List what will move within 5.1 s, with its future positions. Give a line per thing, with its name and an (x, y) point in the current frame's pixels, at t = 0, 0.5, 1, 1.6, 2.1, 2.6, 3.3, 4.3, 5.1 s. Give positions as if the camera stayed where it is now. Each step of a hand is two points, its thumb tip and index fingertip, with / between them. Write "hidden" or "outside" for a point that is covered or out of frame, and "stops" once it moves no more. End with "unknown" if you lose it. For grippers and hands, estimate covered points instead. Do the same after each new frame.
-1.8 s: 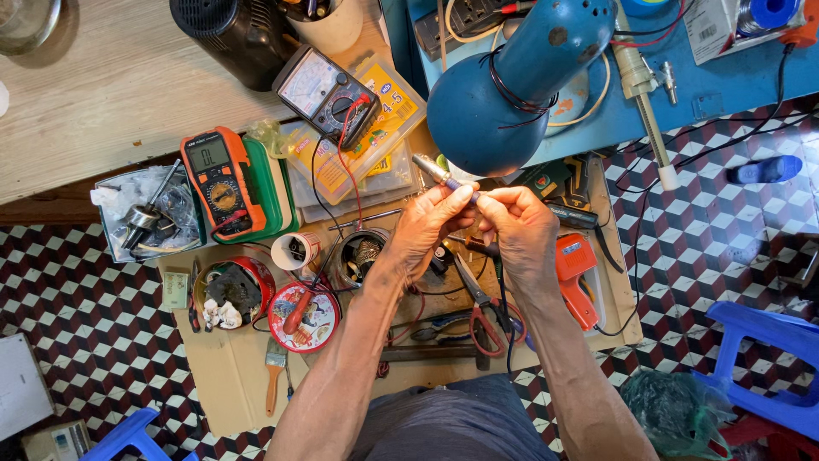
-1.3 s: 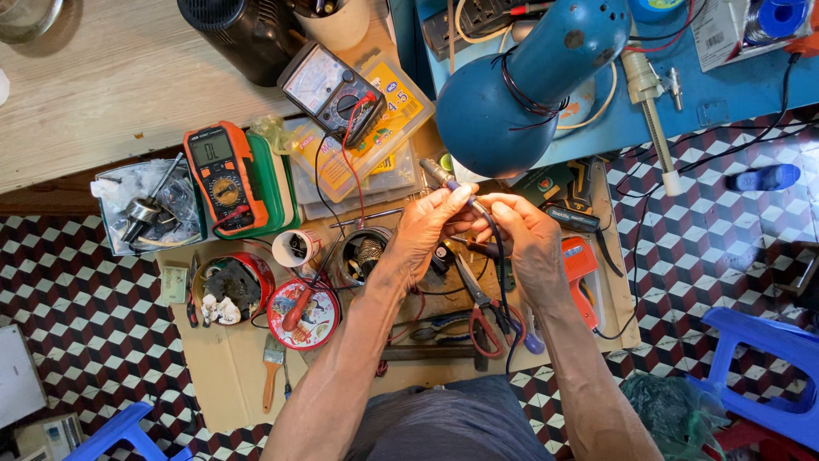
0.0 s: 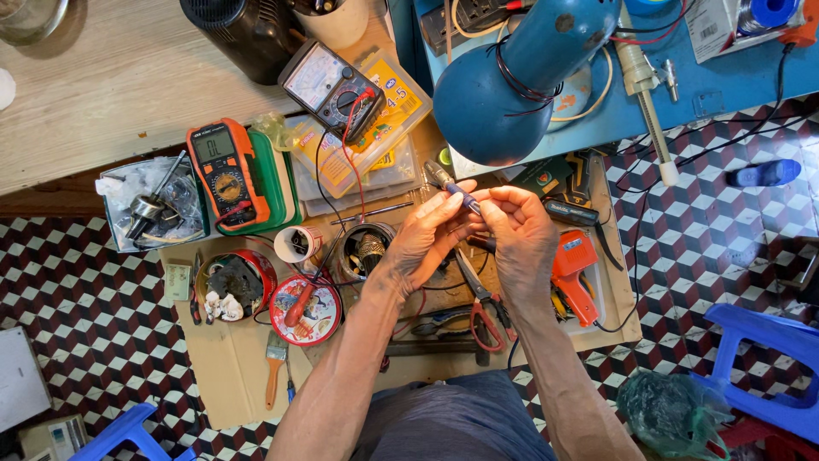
black cable with silver and blue connector: (453, 190) (449, 187) (437, 199) (455, 233) (414, 242) (409, 254) (424, 232) (424, 228) (433, 229)
scissors with red-orange handles: (482, 300) (482, 300) (482, 300) (482, 300) (490, 297) (486, 288) (487, 320) (492, 310) (490, 301)
left hand: (453, 196)/(472, 186) (456, 193)/(471, 190) (444, 209)/(457, 202) (471, 248)/(477, 241) (435, 256)/(437, 253) (436, 271)/(432, 257) (447, 239)/(451, 239) (440, 234)/(450, 240) (452, 236)/(459, 241)
right hand: (489, 202)/(492, 190) (488, 198)/(492, 192) (501, 214)/(507, 205) (498, 241)/(506, 232) (503, 309)/(508, 296) (495, 318)/(510, 294) (470, 350)/(509, 330) (473, 337)/(503, 326) (478, 320)/(497, 323)

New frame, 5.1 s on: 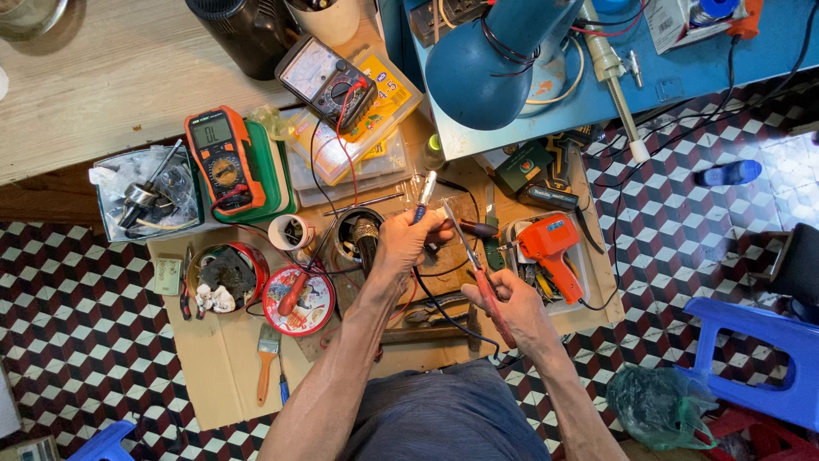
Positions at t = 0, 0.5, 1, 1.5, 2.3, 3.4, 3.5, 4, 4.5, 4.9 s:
black cable with silver and blue connector: (422, 205) (426, 206) (426, 208) (432, 217) (436, 241) (437, 172) (432, 157) (443, 155) stops
scissors with red-orange handles: (477, 270) (475, 272) (468, 270) (467, 277) (467, 299) (473, 264) stops
left hand: (440, 210)/(446, 217) (445, 212)/(447, 222) (440, 212)/(446, 221) (448, 220)/(451, 229) (453, 245)/(454, 252) (438, 172)/(456, 173) (433, 147)/(451, 150) (442, 150)/(458, 155) (447, 153)/(463, 160) (443, 153)/(457, 153)
right hand: (467, 289)/(484, 296) (470, 287)/(472, 298) (449, 295)/(477, 292) (453, 300)/(476, 302) (454, 316)/(475, 333) (492, 186)/(485, 188) (494, 179)/(487, 181) (478, 177)/(469, 175) (476, 174)/(469, 172) (470, 176)/(464, 174)

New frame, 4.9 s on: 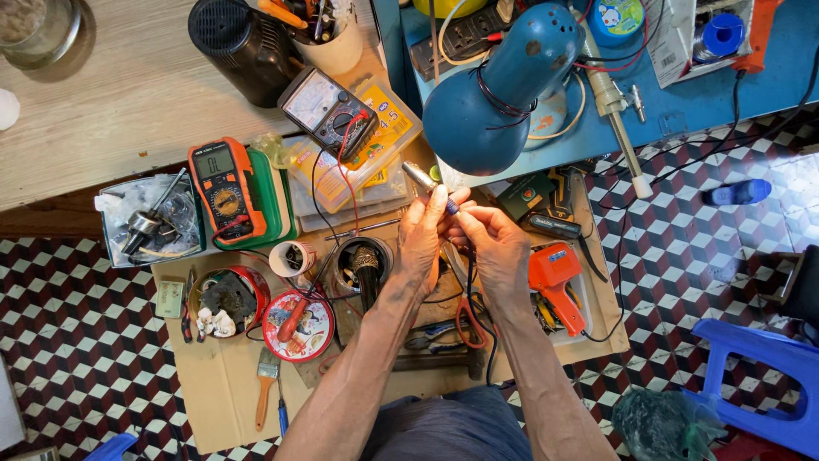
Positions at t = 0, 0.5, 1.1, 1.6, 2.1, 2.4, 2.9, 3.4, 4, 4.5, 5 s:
left hand: (437, 191)/(453, 188) (444, 196)/(459, 203) (438, 192)/(462, 199) (441, 194)/(445, 201) (437, 197)/(440, 203) (441, 197)/(445, 200) (438, 196)/(441, 201) (440, 200)/(442, 205) (447, 202)/(449, 207) (456, 205)/(454, 206) (456, 206)/(457, 209)
right hand: (465, 215)/(459, 212) (467, 210)/(467, 206) (474, 213)/(467, 213) (470, 218)/(462, 215) (473, 219)/(466, 215) (477, 217)/(470, 210) (465, 225)/(463, 216) (459, 226)/(464, 217) (465, 225)/(466, 219) (470, 225)/(469, 219) (474, 225)/(473, 221)

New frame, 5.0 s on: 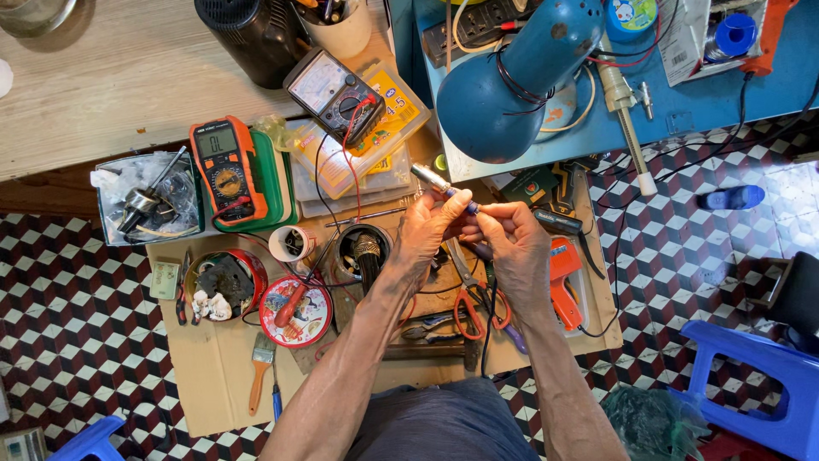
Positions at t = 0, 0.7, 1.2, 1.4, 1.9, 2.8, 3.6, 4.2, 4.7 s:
left hand: (463, 196)/(463, 199) (441, 204)/(450, 192) (449, 207)/(459, 198) (447, 207)/(457, 196) (448, 210)/(459, 195) (455, 206)/(467, 194) (457, 203)/(463, 195) (447, 200)/(456, 200) (447, 200)/(452, 205)
right hand: (481, 215)/(480, 211) (480, 225)/(474, 219) (474, 227)/(471, 222) (473, 228)/(471, 222) (474, 223)/(473, 222) (474, 224)/(474, 230) (478, 211)/(483, 211) (475, 219)/(471, 211) (476, 215)/(469, 209)

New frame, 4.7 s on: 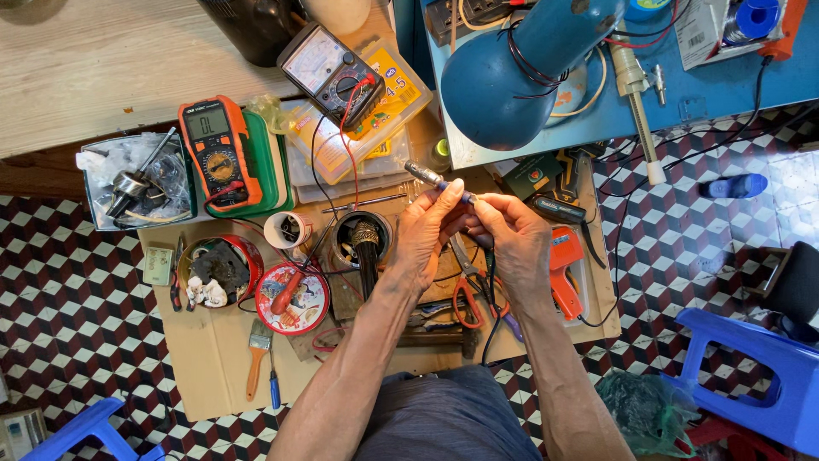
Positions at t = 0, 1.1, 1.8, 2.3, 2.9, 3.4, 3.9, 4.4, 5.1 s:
left hand: (453, 189)/(458, 194) (457, 184)/(455, 194) (463, 183)/(460, 197) (457, 186)/(459, 195) (452, 196)/(460, 196) (451, 196)/(458, 196) (451, 197)/(458, 192) (455, 202)/(467, 180) (451, 198)/(458, 194)
right hand: (484, 206)/(476, 199) (477, 202)/(480, 196) (477, 211)/(481, 204) (481, 206)/(483, 199) (481, 211)/(478, 204) (473, 215)/(475, 212) (484, 217)/(475, 209) (486, 216)/(482, 212) (477, 222)/(481, 214)

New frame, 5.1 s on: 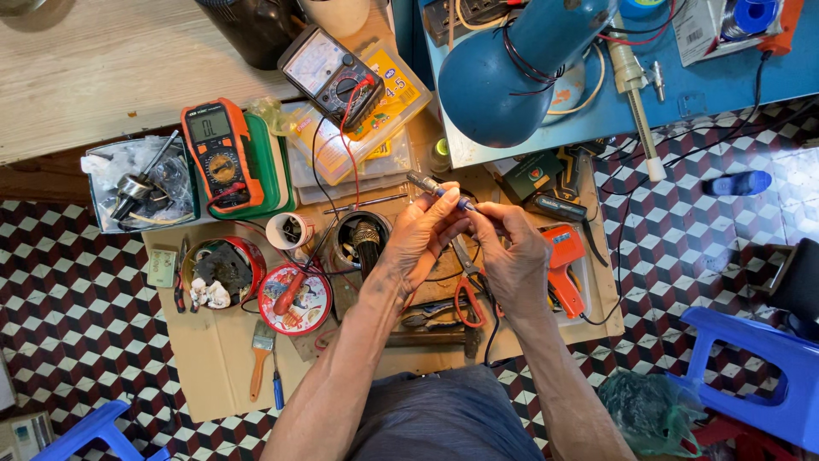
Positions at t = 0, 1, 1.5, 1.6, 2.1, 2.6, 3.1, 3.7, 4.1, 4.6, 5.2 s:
black cable with silver and blue connector: (442, 192) (457, 205) (477, 205) (481, 202) (489, 203) (494, 206) (493, 206) (494, 203) (499, 204) (496, 207) (476, 192)
left hand: (448, 193)/(456, 190) (442, 195)/(459, 208) (459, 232)/(469, 227) (463, 230)/(471, 230) (457, 223)/(459, 224) (460, 223)/(463, 223) (460, 219)/(464, 221) (461, 213)/(460, 220) (468, 224)/(473, 221) (468, 223)/(472, 227) (467, 233)/(456, 211)
right hand: (474, 218)/(477, 209) (459, 228)/(458, 229) (500, 208)/(477, 202) (484, 205)/(474, 202) (482, 205)/(479, 206) (489, 205)/(483, 207) (489, 204)/(481, 207) (487, 206)/(479, 203) (501, 207)/(492, 197) (497, 212)/(492, 201) (464, 199)/(470, 196)

